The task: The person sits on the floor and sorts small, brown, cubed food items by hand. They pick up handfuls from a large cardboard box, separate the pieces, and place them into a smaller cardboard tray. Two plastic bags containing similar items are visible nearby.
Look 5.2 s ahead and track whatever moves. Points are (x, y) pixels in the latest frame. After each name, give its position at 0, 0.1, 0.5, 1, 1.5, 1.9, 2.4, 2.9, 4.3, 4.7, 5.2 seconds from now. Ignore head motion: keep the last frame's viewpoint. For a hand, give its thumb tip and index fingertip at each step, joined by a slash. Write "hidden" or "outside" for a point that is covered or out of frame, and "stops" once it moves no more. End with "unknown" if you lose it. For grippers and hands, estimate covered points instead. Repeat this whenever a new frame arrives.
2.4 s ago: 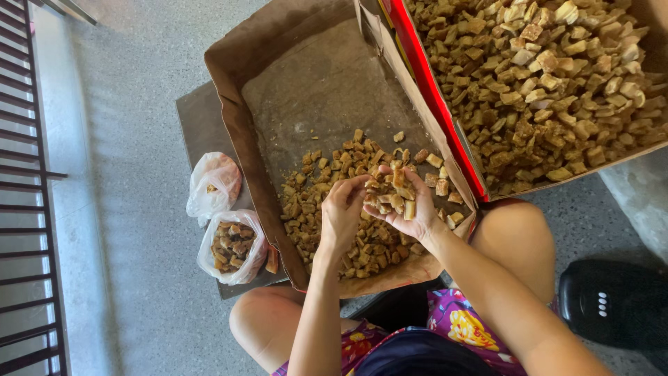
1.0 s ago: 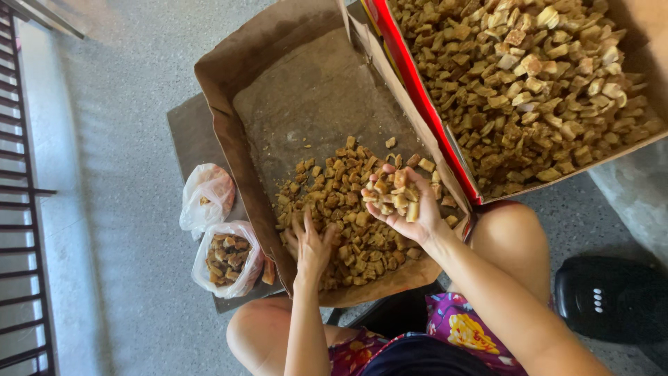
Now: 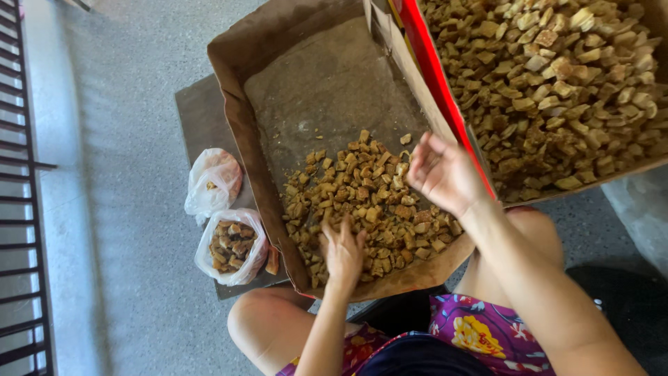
handful of brown food cubes: hidden hidden hidden (389, 197) (388, 204) (397, 195) (390, 194) (401, 191) (381, 211) stops
left hand: (363, 232)/(345, 217) (373, 233)/(366, 219) (326, 202)/(325, 171) (371, 204)/(369, 189) (387, 183)/(386, 159) (377, 177)/(386, 165) (351, 177)/(358, 164) (283, 198)/(273, 179) (365, 189)/(365, 186) (365, 202)/(361, 182) (367, 194)/(361, 181)
right hand: (432, 138)/(429, 141) (404, 169)/(402, 174) (396, 178)/(394, 179) (402, 169)/(381, 183) (406, 166)/(370, 178) (405, 164)/(377, 179) (408, 162)/(376, 172) (411, 161)/(395, 169) (382, 186)/(367, 191) (391, 182)/(373, 187) (379, 192)/(374, 190)

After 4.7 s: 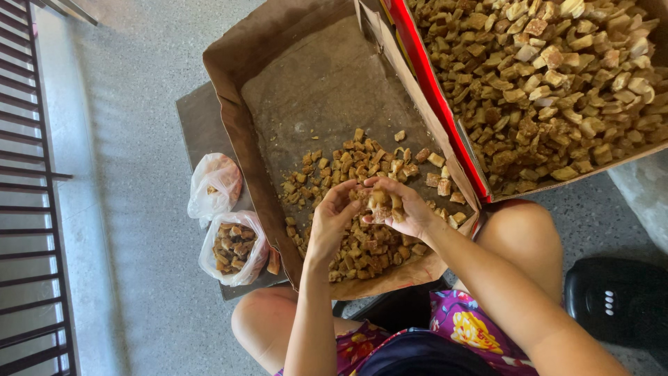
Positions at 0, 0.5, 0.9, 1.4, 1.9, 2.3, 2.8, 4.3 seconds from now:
handful of brown food cubes: (382, 205) (380, 208) (382, 203) (388, 191) (395, 187) (520, 92) hidden hidden
left hand: (358, 201)/(355, 182) (362, 193)/(356, 181) (359, 185)/(358, 178) (362, 186)/(364, 175) (372, 215)/(352, 190) (396, 236)/(375, 206) (391, 232)/(379, 209) (443, 229)/(444, 209)
right hand: (384, 181)/(368, 186) (373, 191)/(368, 190) (380, 183)/(375, 180) (396, 170)/(382, 174) (399, 167)/(394, 165) (528, 66)/(527, 68) (540, 60)/(543, 54) (415, 158)/(413, 146)

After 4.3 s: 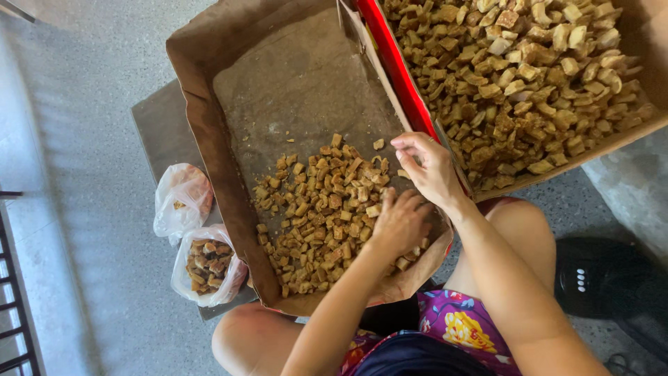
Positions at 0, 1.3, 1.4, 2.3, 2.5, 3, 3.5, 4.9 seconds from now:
handful of brown food cubes: hidden hidden hidden (363, 204) (363, 203) (360, 205) (384, 242) (376, 192)
left hand: (426, 226)/(426, 205) (333, 199)/(334, 188) (315, 190)/(328, 190) (362, 226)/(349, 207) (349, 223)/(341, 204) (328, 209)/(322, 187) (408, 163)/(413, 152) (336, 220)/(321, 205)
right hand: (396, 156)/(393, 143) (397, 150)/(394, 138) (393, 147)/(390, 136) (379, 172)/(347, 179) (378, 172)/(343, 178) (377, 173)/(346, 182) (365, 219)/(365, 225) (396, 165)/(366, 168)

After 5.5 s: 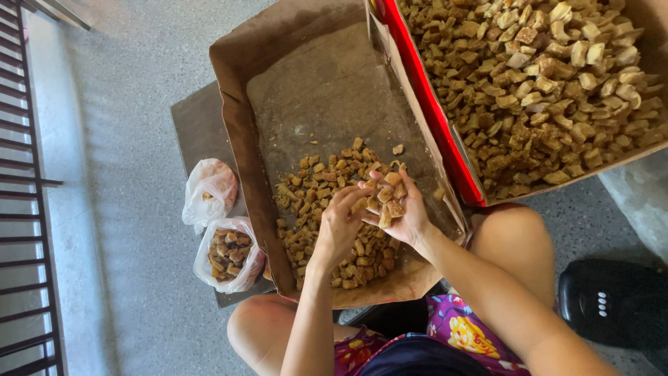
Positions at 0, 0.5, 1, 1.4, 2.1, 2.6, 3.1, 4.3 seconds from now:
handful of brown food cubes: (387, 197) (385, 198) (381, 196) (380, 200) (417, 173) (410, 178) (386, 195) hidden
left hand: (361, 210)/(369, 187) (336, 199)/(332, 179) (370, 215)/(370, 208) (350, 196)/(342, 180) (410, 204)/(413, 197) (408, 248)/(410, 236) (369, 189)/(369, 171) (399, 243)/(379, 202)
right hand: (403, 172)/(371, 174) (400, 173)/(373, 175) (397, 172)/(368, 175) (392, 174)/(368, 179) (430, 147)/(409, 150) (429, 153)/(402, 151) (398, 169)/(370, 170) unknown

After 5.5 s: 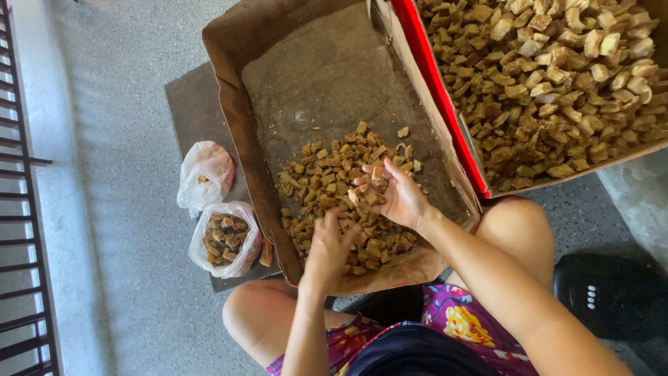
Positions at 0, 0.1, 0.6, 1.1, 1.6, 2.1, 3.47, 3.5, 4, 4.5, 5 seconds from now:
handful of brown food cubes: (369, 190) (375, 185) (387, 176) (378, 191) (376, 187) (379, 180) (379, 190) (379, 190) (381, 198) (381, 191) (413, 174)
left hand: (361, 226)/(341, 207) (382, 251)/(355, 222) (346, 232)/(336, 212) (366, 183)/(367, 173) (352, 174)/(354, 162) (336, 175)/(331, 157) (345, 217)/(337, 201) (344, 215)/(337, 200) (365, 189)/(366, 181) (349, 183)/(351, 174) (362, 226)/(337, 200)
right hand: (389, 161)/(366, 169) (390, 159)/(367, 168) (394, 158)/(376, 161) (395, 156)/(361, 167) (390, 159)/(368, 169) (394, 155)/(371, 163) (402, 160)/(374, 166) (401, 160)/(374, 166) (401, 163)/(364, 174) (397, 163)/(377, 169) (434, 140)/(416, 153)

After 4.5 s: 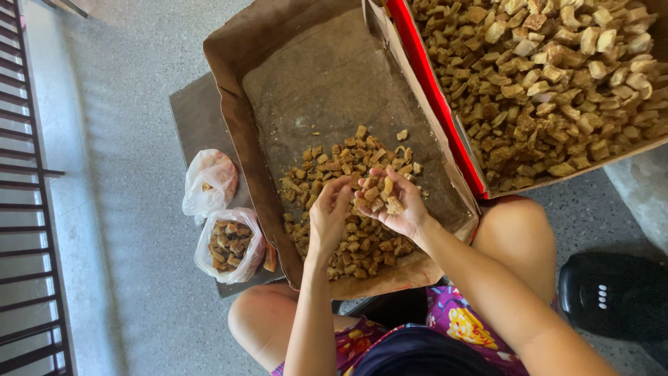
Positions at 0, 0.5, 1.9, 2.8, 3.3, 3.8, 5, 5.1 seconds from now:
handful of brown food cubes: (379, 195) (408, 177) hidden hidden hidden hidden hidden hidden
handful of brown food cubes: hidden hidden hidden (390, 182) (387, 186) (376, 201) (380, 193) (379, 194)
left hand: (346, 188)/(348, 179) (362, 230)/(336, 204) (327, 214)/(327, 203) (400, 251)/(408, 242) (350, 226)/(353, 212) (349, 194)/(361, 183) (342, 222)/(340, 207) (349, 215)/(347, 197)
right hand: (393, 167)/(374, 174) (427, 144)/(410, 157) (378, 182)/(373, 186) (393, 159)/(380, 166) (404, 154)/(377, 160) (391, 165)/(360, 177) (387, 171)/(367, 169) (388, 171)/(367, 172)

